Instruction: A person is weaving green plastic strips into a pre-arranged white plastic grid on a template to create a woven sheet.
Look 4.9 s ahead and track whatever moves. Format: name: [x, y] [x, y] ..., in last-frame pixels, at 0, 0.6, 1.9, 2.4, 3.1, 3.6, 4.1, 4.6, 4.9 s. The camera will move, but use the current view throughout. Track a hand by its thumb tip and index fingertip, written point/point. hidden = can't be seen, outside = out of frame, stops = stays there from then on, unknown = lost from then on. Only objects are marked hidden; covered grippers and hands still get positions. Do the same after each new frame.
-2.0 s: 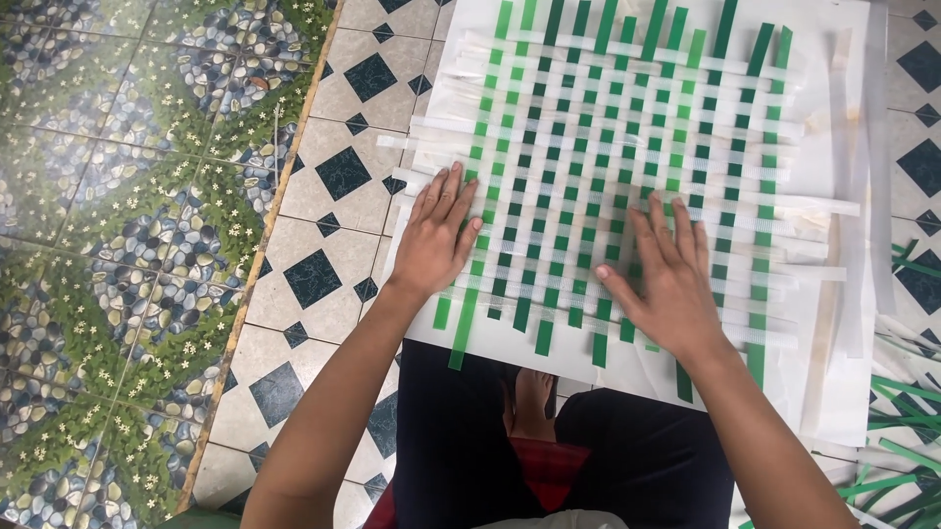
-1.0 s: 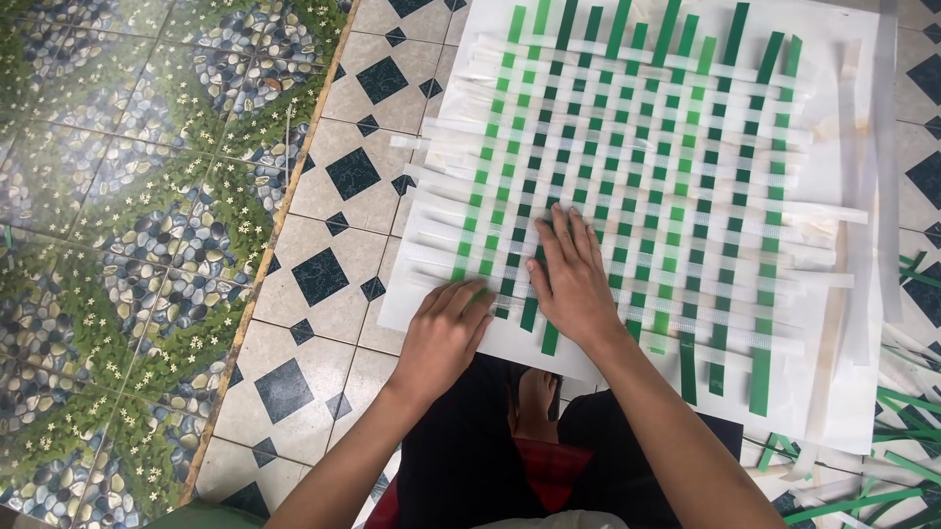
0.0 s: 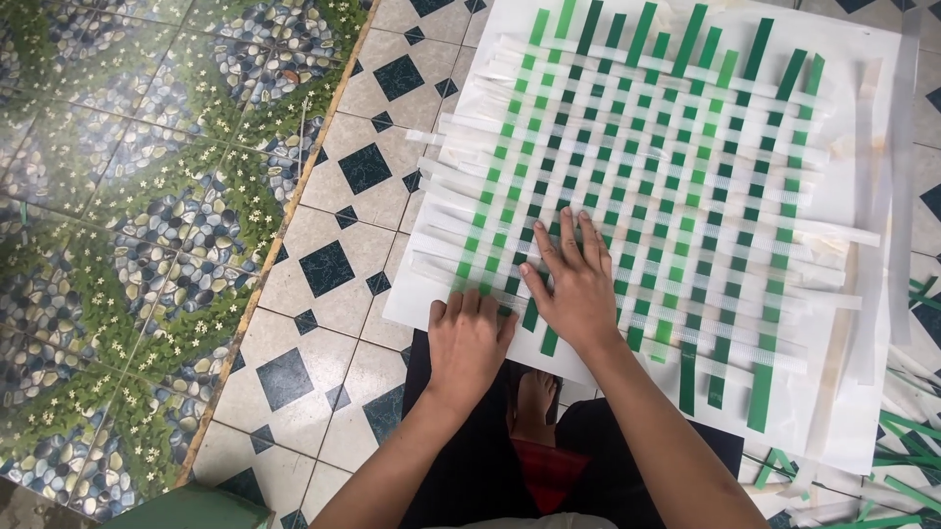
dark green plastic strip: [551, 156] [551, 156] [544, 164] [545, 165] [542, 167] [543, 169] [543, 171] stops
left hand: [510, 319]/[490, 316] [506, 322]/[493, 316] [493, 318]/[489, 326] [495, 320]/[489, 328] [552, 386]/[540, 409] [504, 325]/[512, 319] [507, 316]/[519, 325] [505, 334]/[515, 343] [504, 341]/[516, 352]

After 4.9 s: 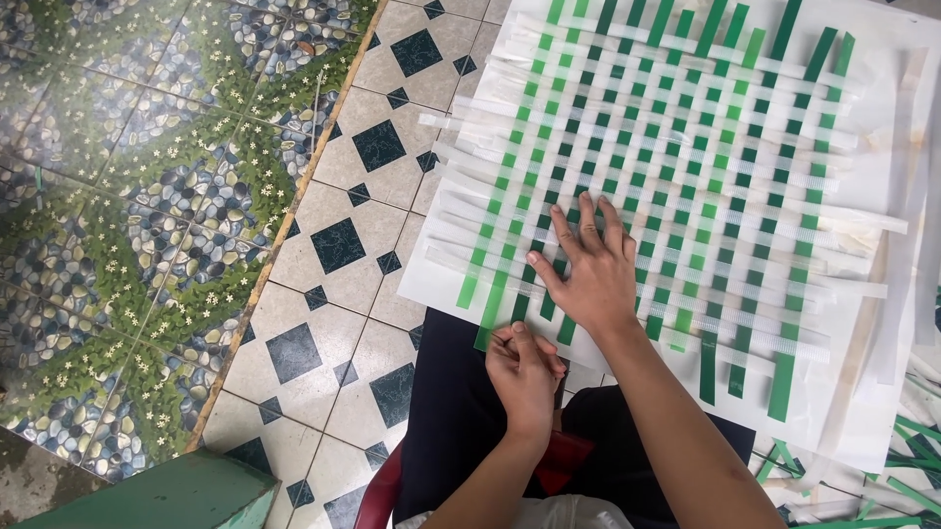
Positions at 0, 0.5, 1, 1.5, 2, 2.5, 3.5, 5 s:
left hand: [517, 322]/[529, 334] [517, 321]/[530, 328] [521, 330]/[527, 320] [522, 315]/[534, 325] [522, 316]/[532, 324] [523, 317]/[531, 327] [545, 314]/[554, 322] [565, 332]/[576, 345]
right hand: [530, 256]/[552, 210] [531, 258]/[550, 212] [535, 253]/[550, 210] [535, 255]/[550, 212] [533, 256]/[550, 213] [535, 254]/[550, 212] [558, 267]/[575, 224] [587, 264]/[608, 223]

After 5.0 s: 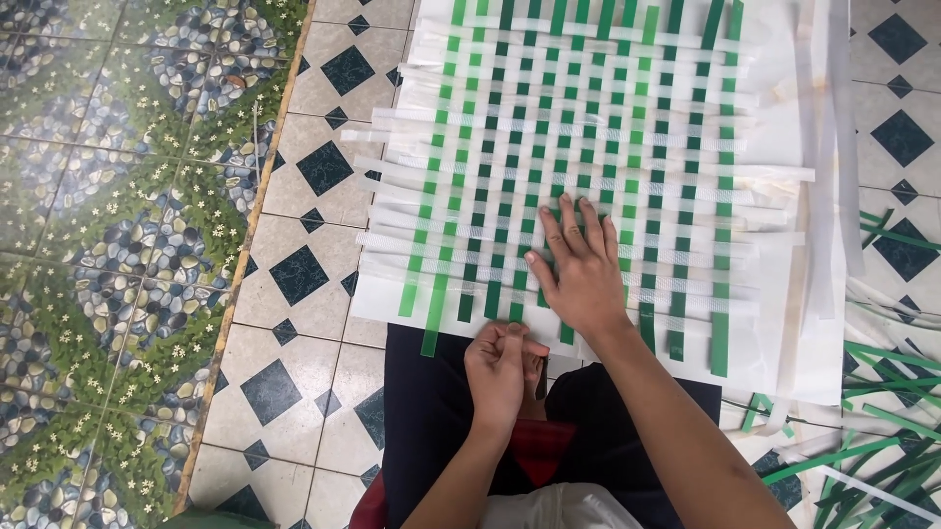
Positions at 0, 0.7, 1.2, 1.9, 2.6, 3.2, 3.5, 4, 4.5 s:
left hand: [517, 324]/[530, 335] [545, 314]/[535, 287] [558, 337]/[545, 295] [544, 351]/[541, 306] [539, 345]/[539, 297] [547, 341]/[545, 317] [519, 308]/[523, 282] [517, 305]/[526, 275] [518, 289]/[524, 274]
right hand: [528, 255]/[542, 211] [560, 274]/[573, 224] [556, 291]/[569, 229] [556, 293]/[569, 232] [554, 293]/[572, 235] [557, 294]/[573, 235] [564, 298]/[575, 239] [561, 318]/[573, 242] [562, 313]/[573, 243]

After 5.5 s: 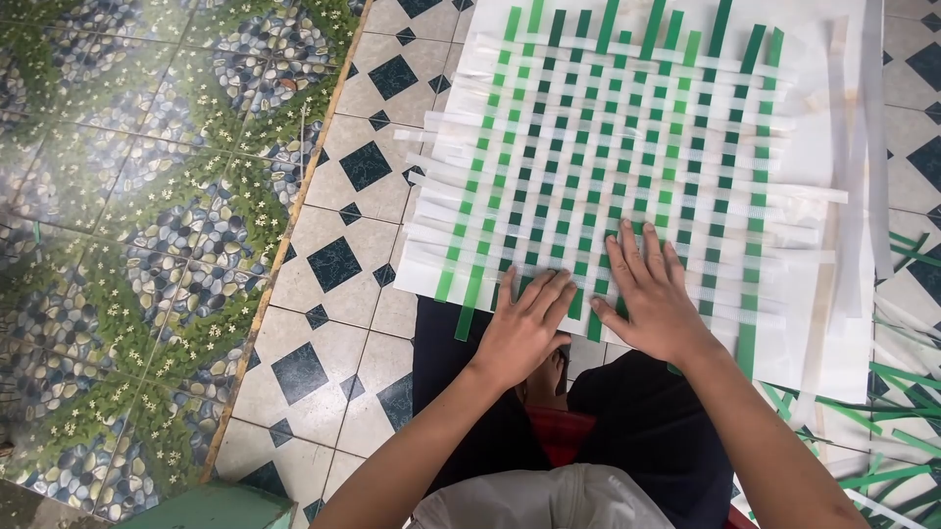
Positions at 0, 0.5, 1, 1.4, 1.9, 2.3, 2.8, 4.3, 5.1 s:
left hand: [567, 338]/[574, 287] [571, 328]/[582, 292] [585, 328]/[579, 293] [572, 319]/[576, 295] [574, 316]/[576, 292] [583, 323]/[570, 288] [580, 320]/[572, 291] [562, 306]/[569, 294] [574, 309]/[564, 300]

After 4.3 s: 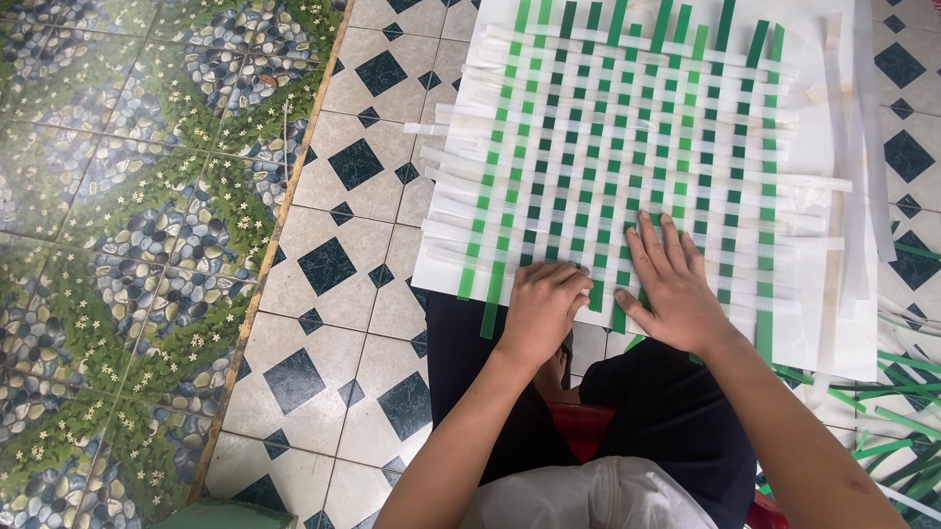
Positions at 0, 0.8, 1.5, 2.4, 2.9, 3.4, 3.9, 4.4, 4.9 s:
left hand: [582, 300]/[590, 288] [596, 303]/[586, 293] [588, 292]/[582, 297] [613, 300]/[592, 291] [602, 299]/[594, 290] [582, 290]/[588, 291] stops

